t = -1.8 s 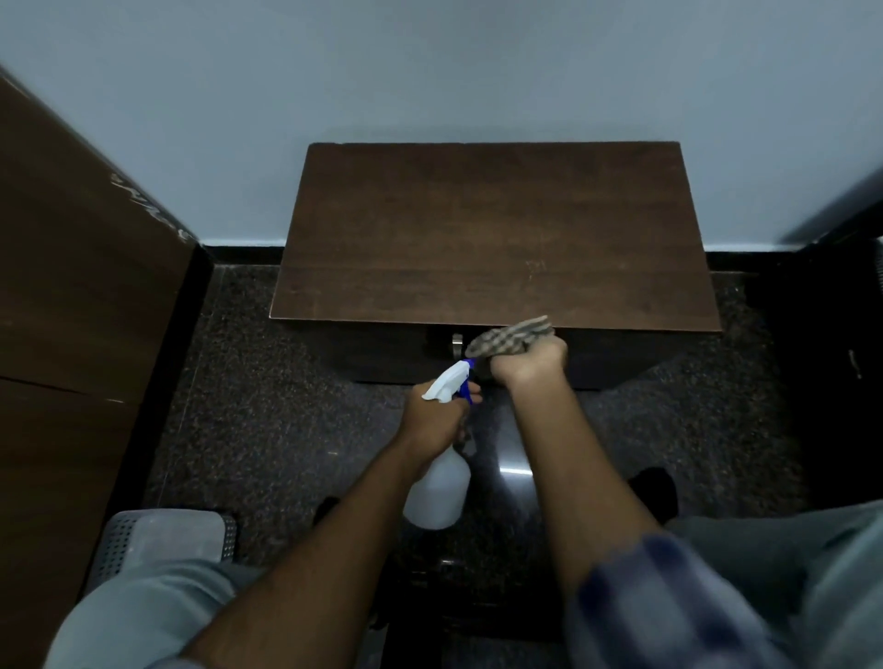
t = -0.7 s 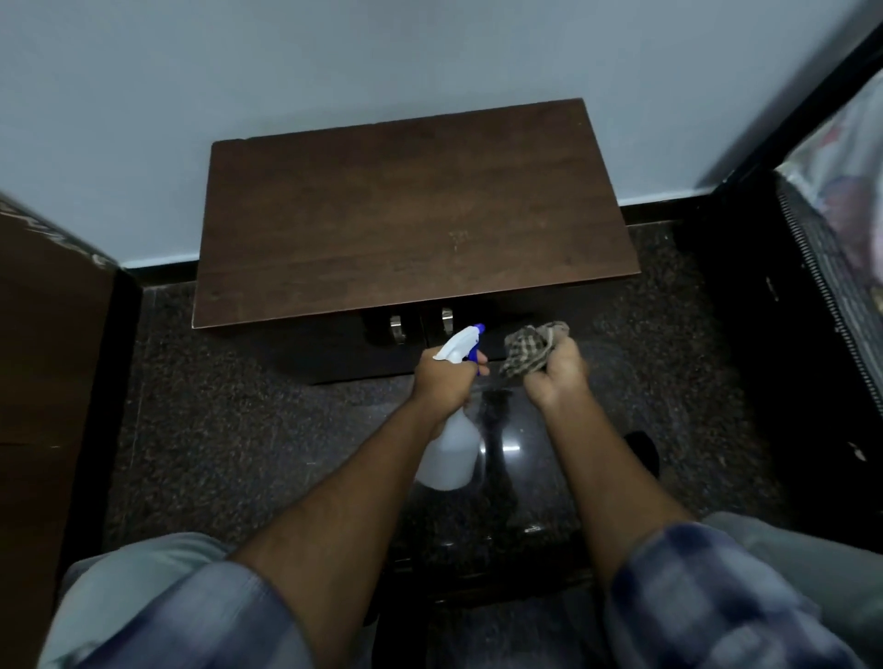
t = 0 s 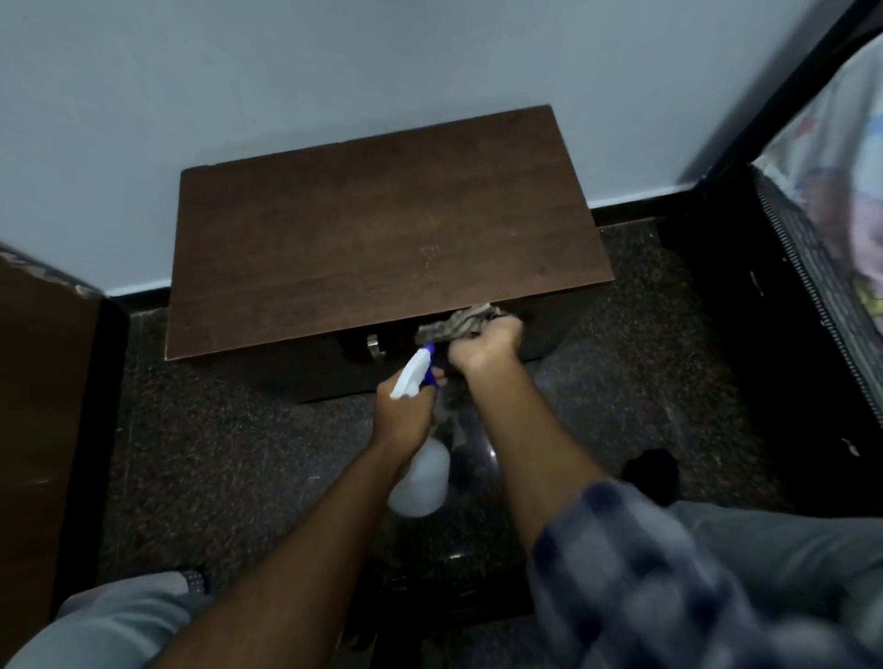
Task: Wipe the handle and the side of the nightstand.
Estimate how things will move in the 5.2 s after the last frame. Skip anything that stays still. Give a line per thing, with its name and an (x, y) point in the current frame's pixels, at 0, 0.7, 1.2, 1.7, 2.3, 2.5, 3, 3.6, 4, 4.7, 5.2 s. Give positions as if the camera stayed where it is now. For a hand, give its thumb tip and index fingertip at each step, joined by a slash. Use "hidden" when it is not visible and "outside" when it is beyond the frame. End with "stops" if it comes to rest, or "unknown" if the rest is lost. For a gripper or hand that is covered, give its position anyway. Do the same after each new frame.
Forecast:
white spray bottle with blue nozzle: (422, 455) (461, 434) (472, 428) (479, 439) (461, 456) (465, 445) (414, 461) (410, 455) (412, 457) (404, 463) (449, 450)
beige checkered rag: (459, 324) (576, 320) (531, 312) (567, 334) (554, 341) (530, 346) (453, 361) (440, 360) (481, 360) (451, 367) (543, 369)
left hand: (429, 400)/(433, 367) (475, 377)/(493, 358) (486, 372)/(502, 347) (487, 386)/(502, 362) (466, 405)/(471, 374) (470, 398)/(471, 369) (408, 418)/(410, 408) (406, 417)/(411, 401) (410, 412)/(411, 383) (407, 421)/(411, 397) (456, 407)/(466, 385)
right hand: (493, 313)/(487, 300) (586, 313)/(577, 301) (585, 284)/(542, 273) (593, 315)/(582, 316) (571, 329)/(554, 320) (548, 328)/(537, 331) (477, 342)/(456, 342) (454, 346)/(436, 337) (496, 349)/(475, 336) (476, 349)/(450, 335) (564, 365)/(541, 351)

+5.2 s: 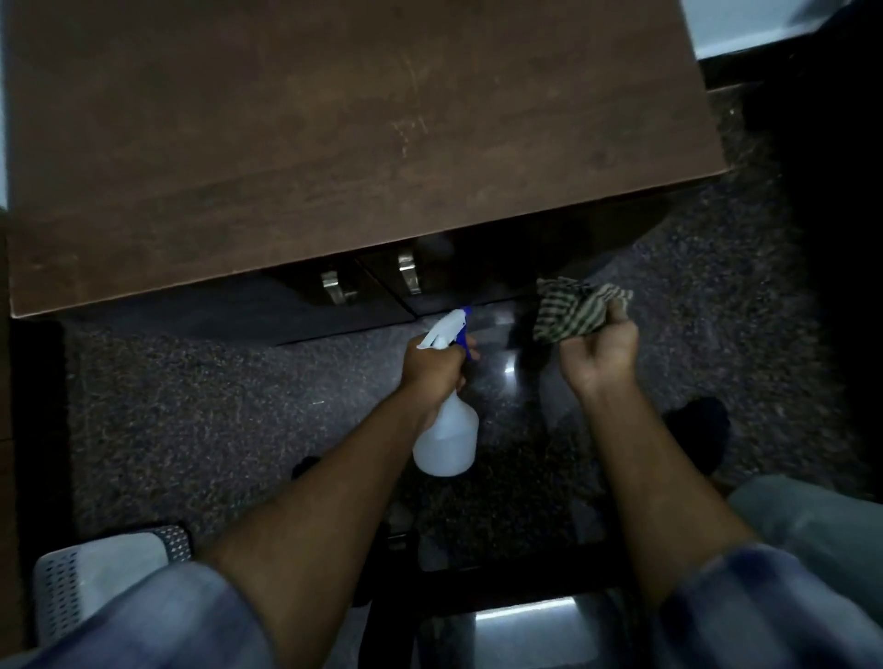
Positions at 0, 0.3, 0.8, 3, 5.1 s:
white spray bottle with blue nozzle: (447, 418) (433, 403) (453, 412) (455, 411) (173, 472)
beige checkered rag: (575, 308) (490, 294) (551, 290) (522, 277) (110, 339)
left hand: (456, 363)/(469, 332) (440, 351)/(437, 307) (455, 362)/(464, 324) (456, 350)/(444, 309) (119, 422)/(106, 393)
right hand: (605, 302)/(573, 284) (536, 265)/(482, 259) (594, 267)/(557, 244) (540, 262)/(512, 254) (110, 329)/(65, 325)

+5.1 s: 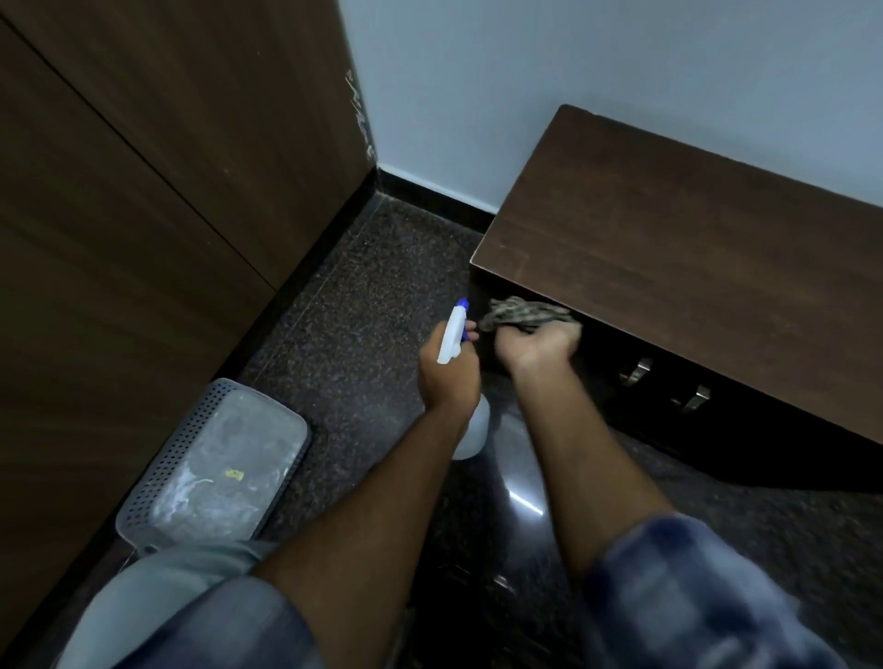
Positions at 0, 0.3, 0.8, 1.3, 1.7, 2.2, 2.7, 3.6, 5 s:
white spray bottle with blue nozzle: (469, 408) (442, 410) (464, 421) (459, 426) (475, 450) (448, 420) (451, 422) (450, 430) (454, 413)
beige checkered rag: (524, 313) (478, 290) (602, 354) (525, 290) (529, 295) (502, 300) (497, 304) (487, 328) (489, 346)
left hand: (463, 355)/(475, 335) (436, 354)/(439, 321) (457, 370)/(465, 343) (450, 372)/(457, 348) (471, 384)/(484, 377) (451, 371)/(459, 348) (452, 380)/(468, 356) (453, 385)/(461, 366) (452, 375)/(458, 366)
right hand: (532, 309)/(508, 289) (516, 286)/(492, 259) (625, 362)/(606, 348) (540, 338)/(512, 310) (545, 346)/(515, 320) (511, 341)/(490, 313) (504, 349)/(484, 313) (491, 369)/(468, 341) (499, 379)/(473, 357)

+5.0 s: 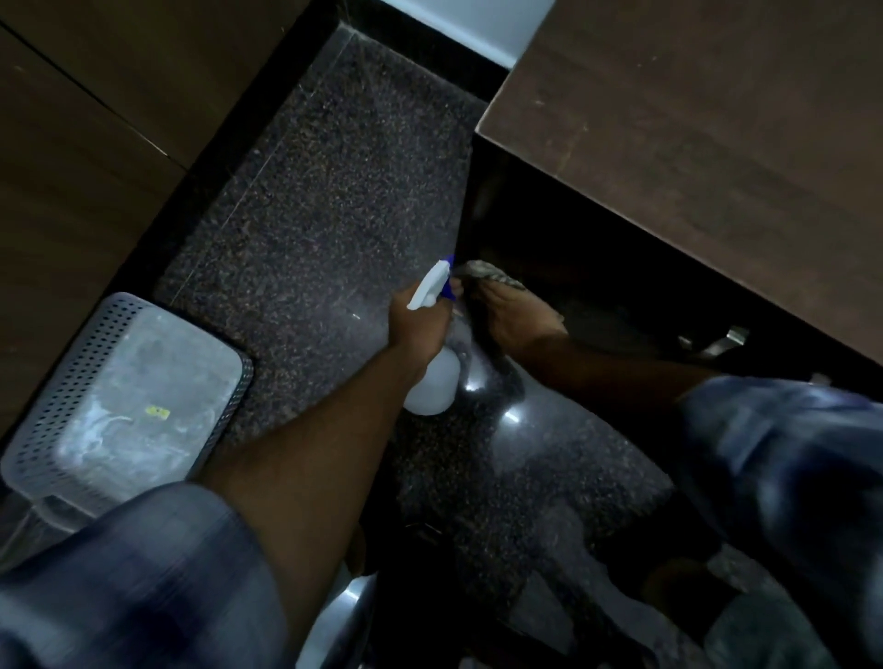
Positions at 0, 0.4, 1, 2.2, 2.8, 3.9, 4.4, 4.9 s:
white spray bottle with blue nozzle: (433, 364) (439, 372) (430, 388) (438, 383) (486, 425) (496, 423) (516, 434) (547, 456)
beige checkered rag: (488, 273) (486, 273) (483, 274) (479, 262) (654, 325) (580, 331) (568, 331) (603, 370)
left hand: (434, 311)/(442, 301) (440, 316)/(447, 303) (438, 338)/(445, 315) (452, 330)/(452, 304) (498, 367)/(508, 324) (521, 374)/(533, 340) (545, 382)/(550, 352) (575, 409)/(591, 382)
right hand: (497, 320)/(465, 286) (490, 320)/(460, 286) (492, 327)/(471, 290) (495, 317)/(477, 285) (626, 376)/(609, 333) (590, 374)/(563, 340) (588, 366)/(560, 338) (634, 395)/(608, 361)

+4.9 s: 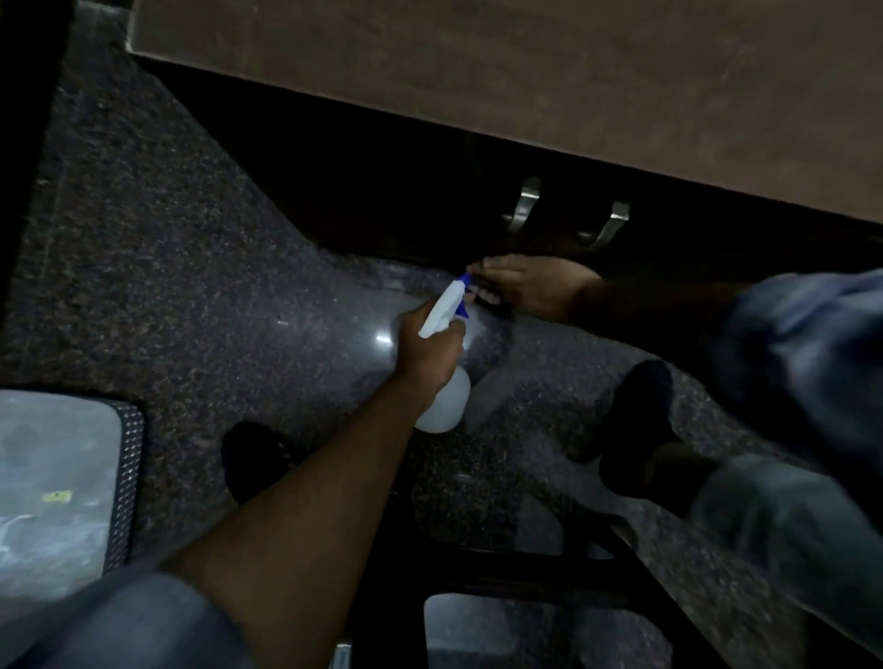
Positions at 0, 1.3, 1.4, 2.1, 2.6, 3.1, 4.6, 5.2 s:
white spray bottle with blue nozzle: (444, 382) (475, 371) (491, 383) (448, 406) (470, 407) (455, 405) (445, 392) (358, 383)
beige checkered rag: (481, 281) (699, 288) (741, 278) (644, 284) (671, 218) (553, 314) (606, 233) outside
left hand: (456, 328)/(461, 297) (493, 314)/(486, 279) (509, 328)/(512, 290) (460, 329)/(472, 270) (496, 327)/(530, 275) (477, 318)/(522, 280) (493, 312)/(528, 265) (393, 262)/(450, 198)
right hand: (517, 294)/(484, 271) (736, 282)/(711, 246) (803, 272)/(774, 229) (670, 277)/(699, 281) (668, 251)/(641, 245) (578, 317)/(546, 288) (634, 254)/(628, 213) outside

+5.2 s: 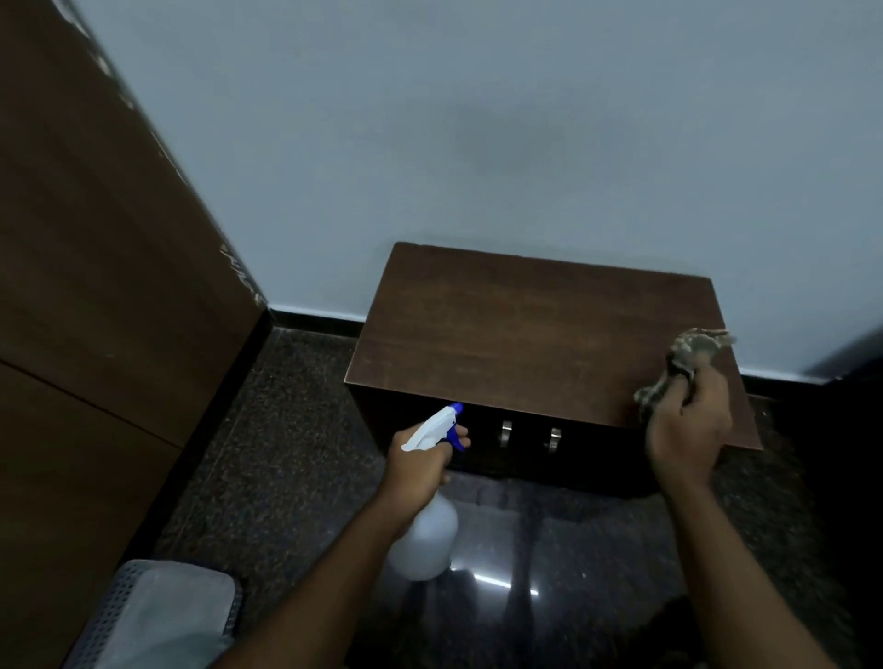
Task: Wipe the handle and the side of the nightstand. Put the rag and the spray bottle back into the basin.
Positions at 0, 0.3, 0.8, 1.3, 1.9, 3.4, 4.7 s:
white spray bottle with blue nozzle: (426, 513) (416, 471) (355, 420) (427, 369) (533, 373) (206, 354) hidden
beige checkered rag: (684, 364) (646, 360) (405, 333) (503, 259) (701, 319) (538, 310) hidden
left hand: (442, 458)/(464, 433) (434, 418)/(455, 392) (364, 369)/(380, 334) (446, 324)/(466, 307) (555, 327)/(576, 319) (185, 258)/(202, 198) unknown
right hand: (679, 382)/(677, 363) (596, 396)/(621, 365) (363, 385)/(361, 356) (483, 281)/(486, 261) (664, 333)/(683, 316) (550, 286)/(533, 289) unknown

